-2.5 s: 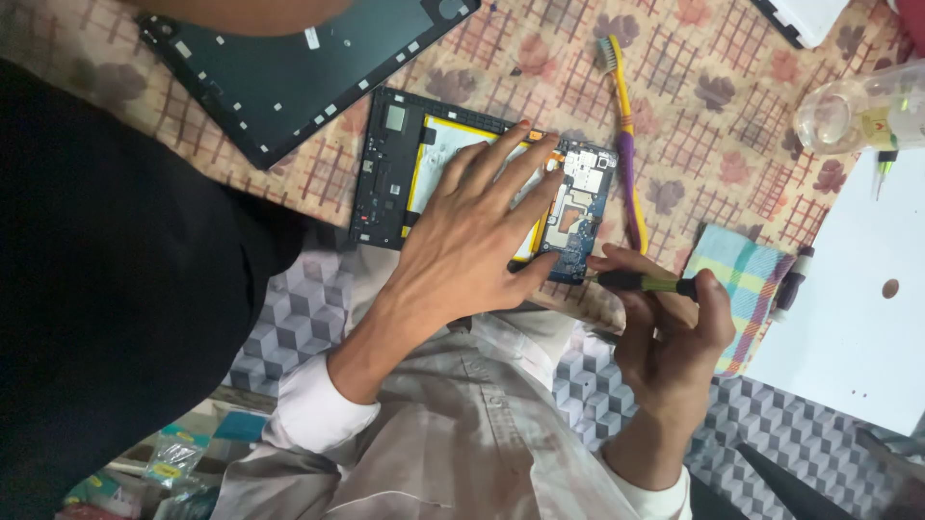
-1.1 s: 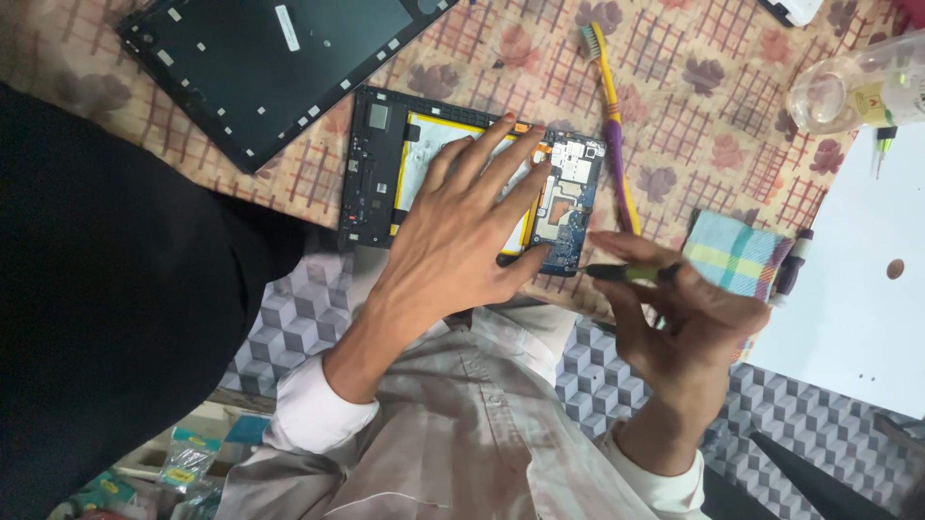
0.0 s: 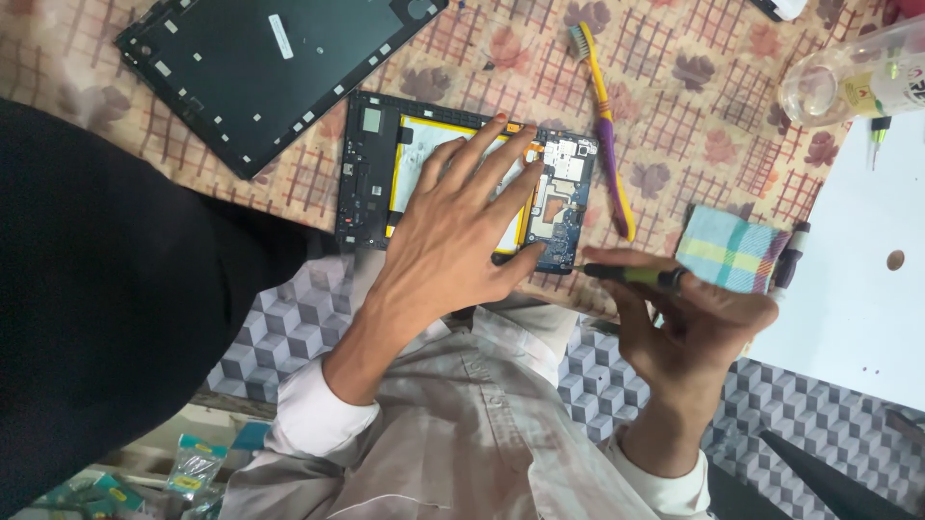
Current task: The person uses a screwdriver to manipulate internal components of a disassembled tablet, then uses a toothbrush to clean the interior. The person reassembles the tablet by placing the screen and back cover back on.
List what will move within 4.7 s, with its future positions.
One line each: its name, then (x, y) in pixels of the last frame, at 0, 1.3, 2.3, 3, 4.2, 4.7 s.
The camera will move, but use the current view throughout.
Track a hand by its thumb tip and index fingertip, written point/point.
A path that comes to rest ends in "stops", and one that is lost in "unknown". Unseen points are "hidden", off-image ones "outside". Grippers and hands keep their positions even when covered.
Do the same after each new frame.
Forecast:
green and black screwdriver: (627, 273) (623, 279) (624, 270) (622, 265) (620, 270) (655, 274)
opened tablet with exposed battery: (467, 182) (466, 180) (467, 180) (468, 181) (475, 175) (491, 178)
left hand: (534, 249)/(534, 167) (532, 250)/(531, 170) (533, 246)/(534, 167) (533, 249)/(536, 165) (568, 270)/(577, 254) (580, 271)/(579, 264)
right hand: (610, 290)/(688, 279) (596, 284)/(698, 284) (587, 280)/(697, 282) (589, 276)/(624, 275) (584, 274)/(670, 261) (633, 281)/(707, 274)

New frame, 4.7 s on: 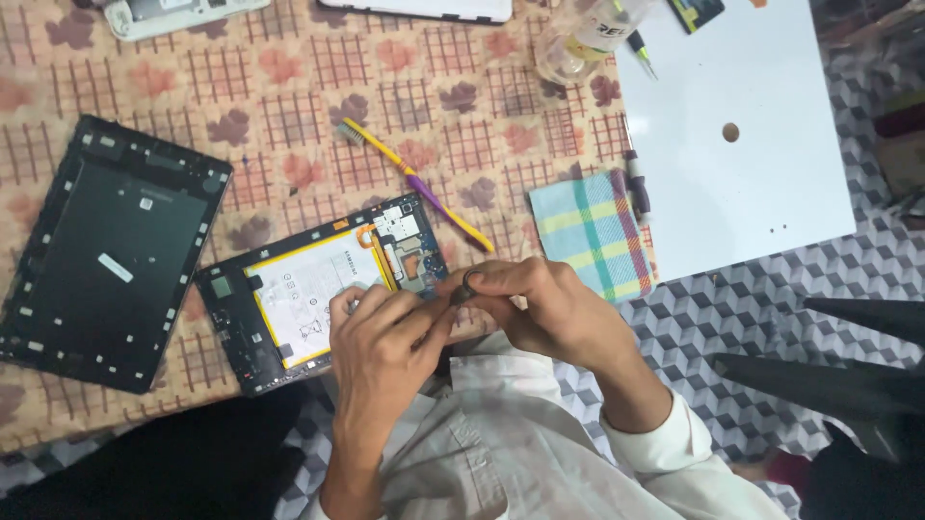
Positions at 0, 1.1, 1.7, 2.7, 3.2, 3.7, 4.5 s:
green and black screwdriver: (462, 295) (493, 294) (491, 282) (501, 280) (467, 279) (467, 268) (485, 257)
opened tablet with exposed battery: (327, 292) (340, 298) (342, 300) (337, 301) (315, 298) (313, 281) (307, 270)
left hand: (449, 312)/(444, 307) (441, 330)/(393, 248) (449, 324)/(396, 244) (438, 327)/(398, 245) (410, 326)/(381, 248) (407, 311)/(381, 238) (400, 299)/(374, 234)
right hand: (465, 305)/(483, 277) (481, 310)/(531, 287) (473, 302)/(519, 273) (473, 305)/(539, 269) (445, 303)/(487, 247) (452, 288)/(485, 245) (466, 295)/(446, 258)

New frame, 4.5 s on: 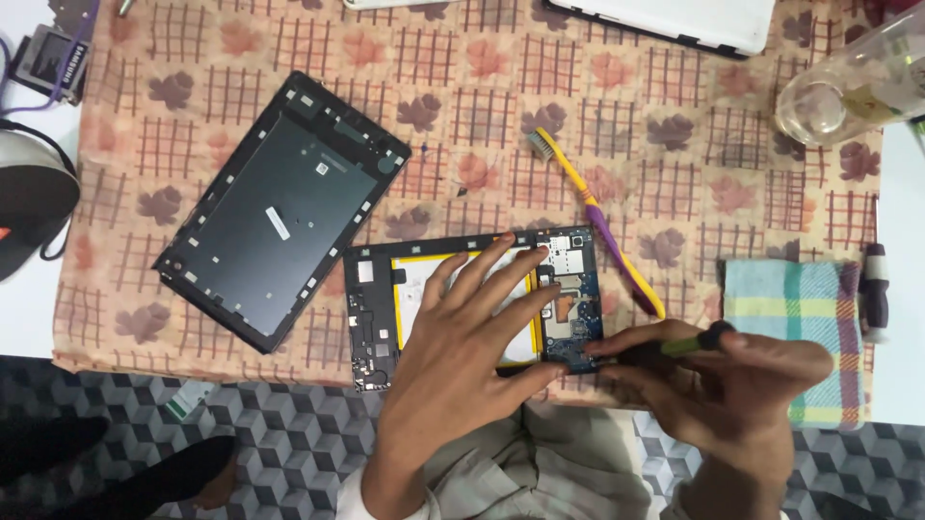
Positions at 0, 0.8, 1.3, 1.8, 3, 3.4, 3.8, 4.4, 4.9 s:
green and black screwdriver: (662, 350) (649, 367) (658, 376) (659, 373) (641, 353) (643, 336) (651, 310) (640, 307) (628, 241)
opened tablet with exposed battery: (474, 308) (480, 312) (472, 314) (468, 313) (462, 291) (460, 289) (462, 290) (458, 312) (458, 312)
left hand: (561, 370)/(553, 292) (563, 378)/(557, 304) (560, 398)/(551, 301) (558, 411)/(549, 309) (559, 377)/(551, 290) (553, 374)/(548, 284) (554, 377)/(546, 294) (207, 281)/(212, 253) (252, 254)/(258, 245)
right hand: (620, 381)/(619, 338) (629, 387)/(636, 355) (634, 406)/(719, 356) (623, 399)/(709, 338) (607, 375)/(646, 331) (638, 354)/(694, 310) (616, 327)/(728, 276) (637, 316)/(785, 312) (614, 233)/(709, 215)

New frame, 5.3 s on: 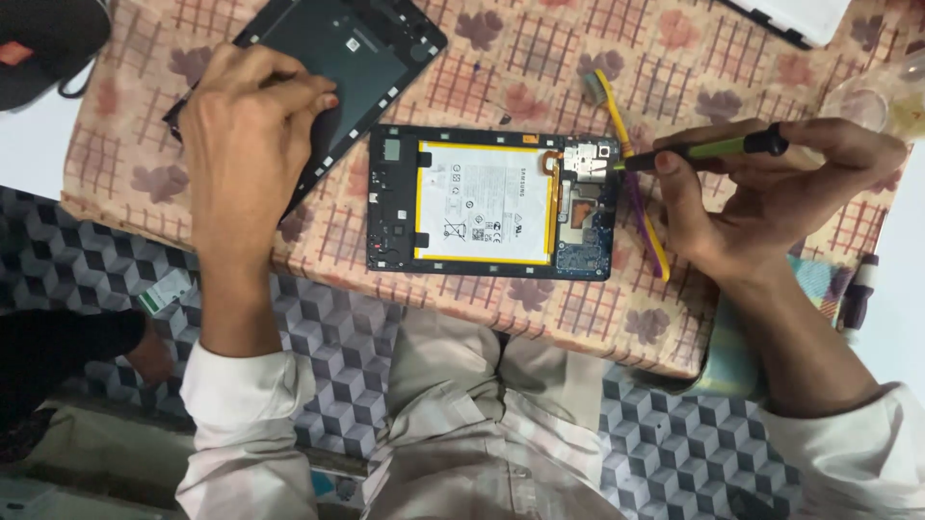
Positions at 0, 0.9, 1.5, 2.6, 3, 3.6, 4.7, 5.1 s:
green and black screwdriver: (694, 153) (723, 190) (699, 210) (718, 199) (728, 163) (708, 166) (706, 179) (704, 193)
tiny screw: hidden (566, 153) (571, 172) (579, 176) hidden hidden (581, 200) (586, 204)
left hand: (318, 101)/(324, 91) (557, 150)/(574, 156) (559, 164)/(577, 173) (571, 176)/(587, 170) (536, 157)/(559, 133) (544, 189)/(565, 153) (568, 208)/(576, 183) (569, 210)/(578, 187)
right hand: (686, 155)/(797, 129) (703, 193)/(880, 188) (695, 213)/(798, 222) (670, 186)/(799, 186) (677, 169)/(792, 139) (663, 180)/(765, 138) (669, 185)/(768, 157) (669, 200)/(780, 165)

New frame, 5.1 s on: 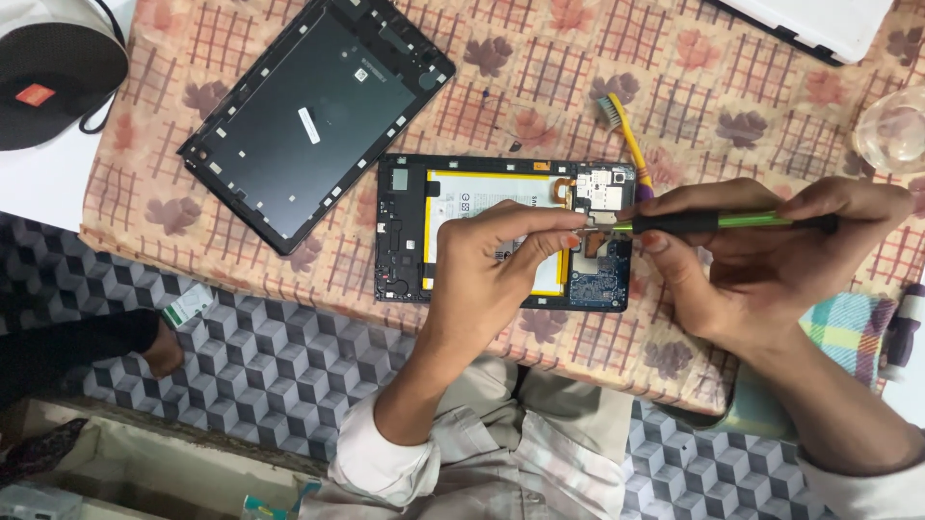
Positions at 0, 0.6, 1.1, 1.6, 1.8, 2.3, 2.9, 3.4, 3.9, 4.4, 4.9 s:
green and black screwdriver: (705, 221) (682, 268) (709, 239) (704, 224) (674, 222) (668, 221) (691, 223) (692, 227) (693, 234) stops
left hand: (567, 236)/(577, 212) (560, 234)/(574, 217) (565, 237)/(573, 204) (534, 216)/(557, 189) (535, 213)/(559, 189) (535, 214)/(558, 191) (576, 250)/(570, 209) (572, 246)/(572, 218) (575, 247)/(568, 228) (568, 247)/(568, 225) (562, 248)/(570, 225)
right hand: (670, 227)/(784, 195) (632, 263)/(744, 268) (661, 240)/(818, 200) (661, 231)/(772, 208) (632, 228)/(729, 206) (633, 229)/(729, 204) (655, 229)/(767, 201) (654, 237)/(763, 209) (651, 243)/(763, 216) (647, 245)/(762, 211) (649, 243)/(751, 203)

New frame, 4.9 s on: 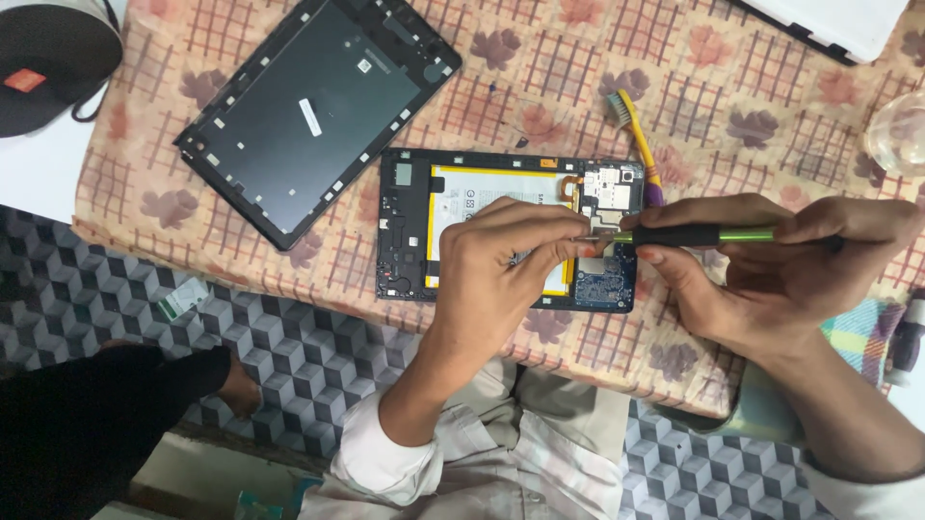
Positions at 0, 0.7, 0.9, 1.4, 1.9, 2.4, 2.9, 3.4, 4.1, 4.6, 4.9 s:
green and black screwdriver: (708, 234) (686, 271) (701, 257) (697, 267) (644, 323) (658, 325) (760, 213) (742, 202) (709, 256) (678, 284) (693, 270)
tiny screw: (590, 238) (584, 240) (580, 235) (581, 242) (571, 241) (567, 239) (598, 238) (601, 237) (569, 253) (570, 254) (566, 246)
left hand: (569, 244)/(578, 220) (570, 239)/(572, 215) (570, 240)/(572, 213) (574, 245)/(573, 221) (562, 240)/(569, 222) (558, 241)/(563, 221) (569, 245)/(577, 224) (547, 237)/(555, 198) (554, 253)/(557, 222) (555, 254)/(560, 227) (545, 245)/(556, 215)
right hand: (659, 240)/(766, 199) (633, 267)/(737, 253) (649, 262)/(841, 245) (654, 261)/(790, 256) (645, 316)/(660, 313) (636, 319)/(665, 291) (701, 214)/(867, 152) (697, 212)/(808, 167) (651, 272)/(661, 238) (639, 308)/(630, 255) (650, 290)/(641, 246)

